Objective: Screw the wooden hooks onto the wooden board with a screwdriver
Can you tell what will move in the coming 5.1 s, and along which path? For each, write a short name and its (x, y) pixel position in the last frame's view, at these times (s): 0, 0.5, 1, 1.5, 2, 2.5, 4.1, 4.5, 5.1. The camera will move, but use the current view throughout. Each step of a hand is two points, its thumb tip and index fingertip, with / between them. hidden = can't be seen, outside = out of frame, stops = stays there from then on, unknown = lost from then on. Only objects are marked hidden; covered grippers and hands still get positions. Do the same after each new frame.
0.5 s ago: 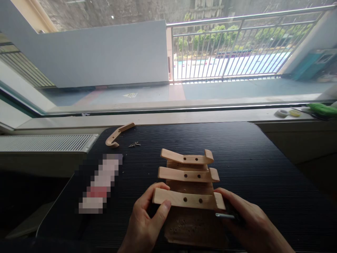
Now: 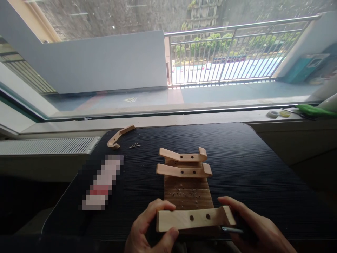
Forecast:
wooden hook with two holes: (196, 218) (188, 195) (187, 195) (186, 196) (186, 196) (186, 196) hidden hidden (186, 193)
black-handled screwdriver: (242, 232) (226, 205) (223, 207) (223, 207) (224, 210) (223, 209) hidden hidden hidden
left hand: (175, 228)/(172, 212) (169, 196)/(168, 187) stops
right hand: (234, 226)/(221, 202) (219, 203)/(211, 186) (215, 201)/(208, 184) stops

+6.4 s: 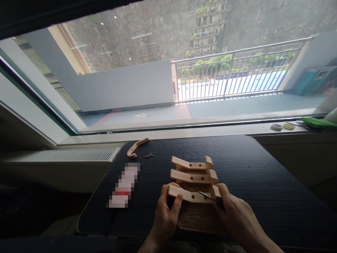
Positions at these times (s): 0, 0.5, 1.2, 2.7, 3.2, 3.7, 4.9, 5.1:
wooden hook with two holes: (195, 196) (198, 197) (198, 197) (204, 198) (207, 197) stops
left hand: (180, 194)/(179, 189) (161, 187)/(159, 177) (151, 150)/(147, 147) (199, 191)/(207, 196) (202, 195)/(209, 199) (204, 196)/(215, 194) (206, 196)/(213, 195) (207, 197)/(214, 200)

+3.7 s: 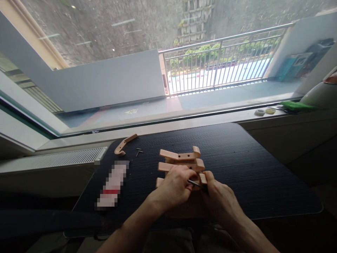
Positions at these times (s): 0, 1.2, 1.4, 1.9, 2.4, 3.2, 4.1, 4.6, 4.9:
left hand: (191, 185)/(201, 181) (193, 185)/(199, 182) (194, 185)/(200, 187) (196, 186)/(198, 187) (192, 184)/(196, 186) stops
right hand: (206, 186)/(203, 181) (206, 187)/(203, 182) (206, 186)/(203, 181) (206, 187)/(203, 181) (206, 186)/(203, 182) (205, 186)/(203, 181) (204, 185)/(203, 181) (203, 185)/(203, 180) (200, 185)/(200, 171)

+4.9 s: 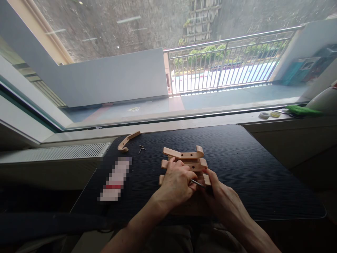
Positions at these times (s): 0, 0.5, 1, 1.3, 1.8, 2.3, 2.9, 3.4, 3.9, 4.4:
wooden hook with two holes: (199, 183) (190, 183) (189, 184) (189, 183) (188, 184) stops
black-handled screwdriver: (206, 187) (232, 185) (211, 177) (210, 176) (204, 176) (202, 177) (199, 176) (199, 176) (197, 177) (199, 175)
left hand: (196, 183)/(198, 184) (197, 182)/(197, 186) (197, 183)/(195, 186) (199, 183)/(196, 186) (196, 183)/(197, 187) (197, 184)/(199, 188) (199, 185)/(197, 187) (180, 169)/(186, 167) (191, 184)/(194, 180) (197, 183)/(196, 187)
right hand: (202, 184)/(203, 171) (234, 190)/(222, 179) (212, 179)/(211, 185) (208, 179)/(208, 184) (206, 176)/(207, 187) (207, 175)/(209, 184) (204, 180)/(206, 182) (204, 174)/(205, 180) (202, 176)/(205, 181) (201, 182)/(205, 184)

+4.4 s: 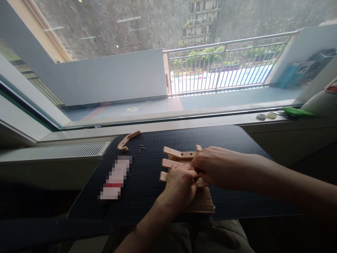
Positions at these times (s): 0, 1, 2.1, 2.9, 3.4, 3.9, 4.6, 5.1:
right hand: (201, 179)/(206, 181) (203, 180)/(202, 178) (202, 171)/(203, 177) (202, 171)/(204, 177) (200, 172)/(203, 180) (197, 173)/(203, 176) (199, 172)/(204, 177) (202, 171)/(201, 178)

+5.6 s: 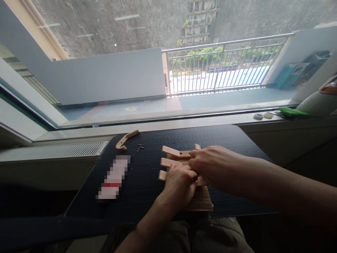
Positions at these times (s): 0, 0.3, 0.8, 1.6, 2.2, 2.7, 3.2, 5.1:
right hand: (199, 173)/(201, 180) (198, 171)/(202, 178) (201, 171)/(202, 177) (202, 169)/(203, 175) (198, 170)/(201, 177) (198, 172)/(198, 179) (197, 172)/(198, 179) (202, 164)/(202, 170)

